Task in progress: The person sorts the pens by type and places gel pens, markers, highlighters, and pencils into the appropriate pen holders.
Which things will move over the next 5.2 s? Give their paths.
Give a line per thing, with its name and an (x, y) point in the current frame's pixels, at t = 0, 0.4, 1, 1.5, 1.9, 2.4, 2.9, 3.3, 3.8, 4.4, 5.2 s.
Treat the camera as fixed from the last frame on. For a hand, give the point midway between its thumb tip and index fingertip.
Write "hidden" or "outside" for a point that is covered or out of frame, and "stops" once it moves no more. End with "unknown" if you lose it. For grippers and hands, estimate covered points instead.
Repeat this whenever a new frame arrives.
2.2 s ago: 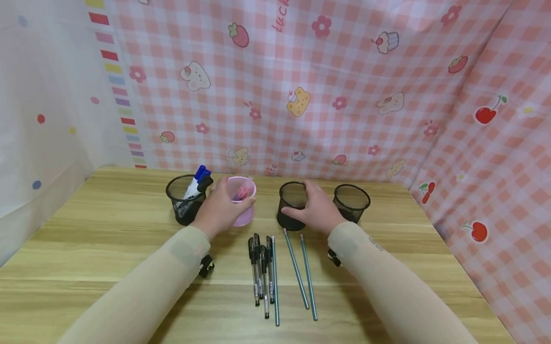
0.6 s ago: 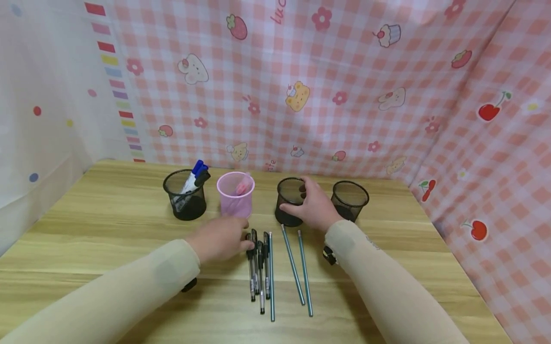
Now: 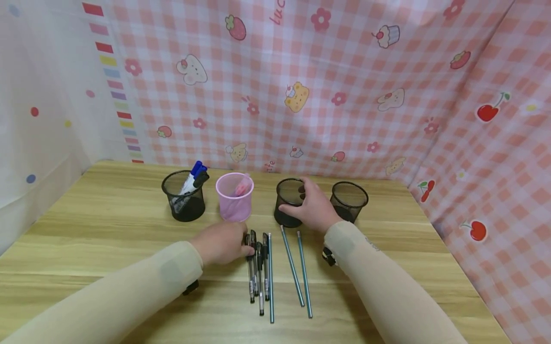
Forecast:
black gel pen: (250, 269) (248, 269) (237, 268) (233, 269) (228, 261) (237, 241) (247, 208) (251, 192) (250, 175) (266, 183) (280, 194)
left hand: (250, 242) (251, 241) (250, 240) (250, 241) (250, 238) (251, 206) (247, 184) (235, 171) (233, 166) (250, 174) (265, 184)

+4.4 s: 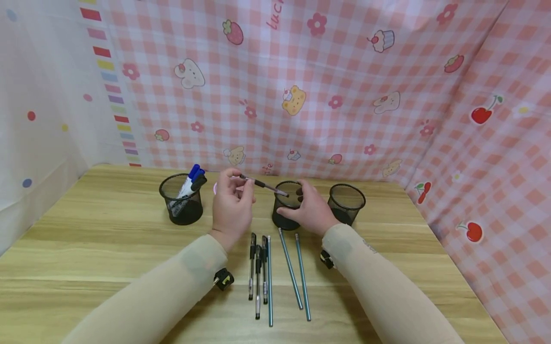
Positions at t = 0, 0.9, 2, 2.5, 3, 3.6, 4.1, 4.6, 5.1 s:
black gel pen: (263, 185) (277, 196) (286, 200) stops
left hand: (248, 177) (263, 186) (272, 191) (270, 196) (259, 218) (255, 238) (253, 241) (254, 242) (251, 247)

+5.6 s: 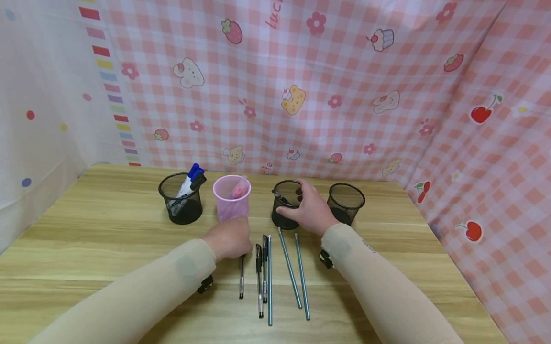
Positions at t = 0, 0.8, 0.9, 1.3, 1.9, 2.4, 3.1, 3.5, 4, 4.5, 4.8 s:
black gel pen: (242, 265) (247, 252) (247, 249) (253, 237) (255, 214) (254, 194) (256, 186) (260, 188) (270, 191) (277, 194) (278, 195)
left hand: (248, 243) (252, 217) (253, 215) (251, 205) (245, 188) (232, 178) (233, 178) (241, 179) (251, 180) (264, 183) (265, 184)

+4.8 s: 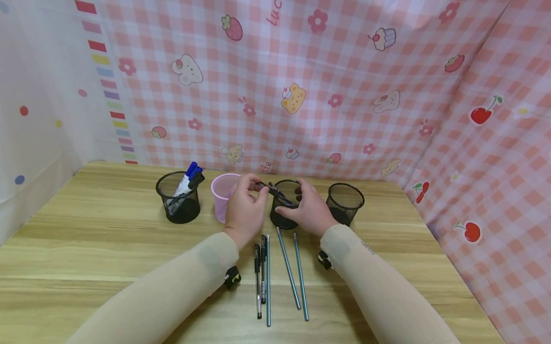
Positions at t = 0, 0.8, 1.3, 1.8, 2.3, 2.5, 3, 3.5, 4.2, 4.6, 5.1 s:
black gel pen: (258, 281) (258, 281) (258, 281) (258, 281) (258, 281) (258, 281) (255, 280) (243, 280) (240, 269) (247, 257) (255, 241)
left hand: (264, 183) (270, 187) (267, 204) (260, 241) (259, 253) (259, 254) (257, 255) (256, 250) (260, 238) (261, 223) (263, 207)

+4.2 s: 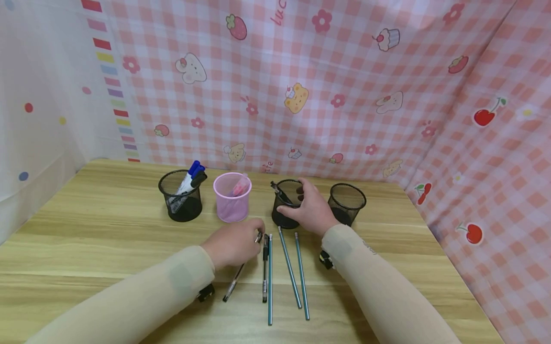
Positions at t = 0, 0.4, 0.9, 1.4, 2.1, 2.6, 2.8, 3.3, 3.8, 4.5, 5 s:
black gel pen: (242, 268) (249, 256) (257, 240) (262, 217) (256, 187) (251, 181) (253, 182) (259, 186) (270, 191) (279, 194) (284, 196)
left hand: (262, 237) (263, 222) (265, 207) (256, 188) (237, 172) (230, 169) (232, 170) (240, 175) (251, 180) (263, 183) (268, 182)

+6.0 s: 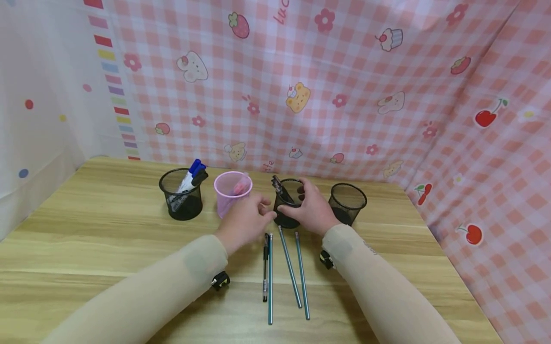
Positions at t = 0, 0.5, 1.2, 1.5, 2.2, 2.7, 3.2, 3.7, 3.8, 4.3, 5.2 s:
black gel pen: (265, 268) (265, 268) (259, 268) (254, 265) (252, 265) (251, 264) (251, 262) (253, 259) (256, 259) (265, 248) (275, 220)
left hand: (273, 206) (269, 240) (265, 243) (260, 243) (261, 242) (262, 241) (264, 239) (268, 231) (269, 229) (272, 215) (267, 194)

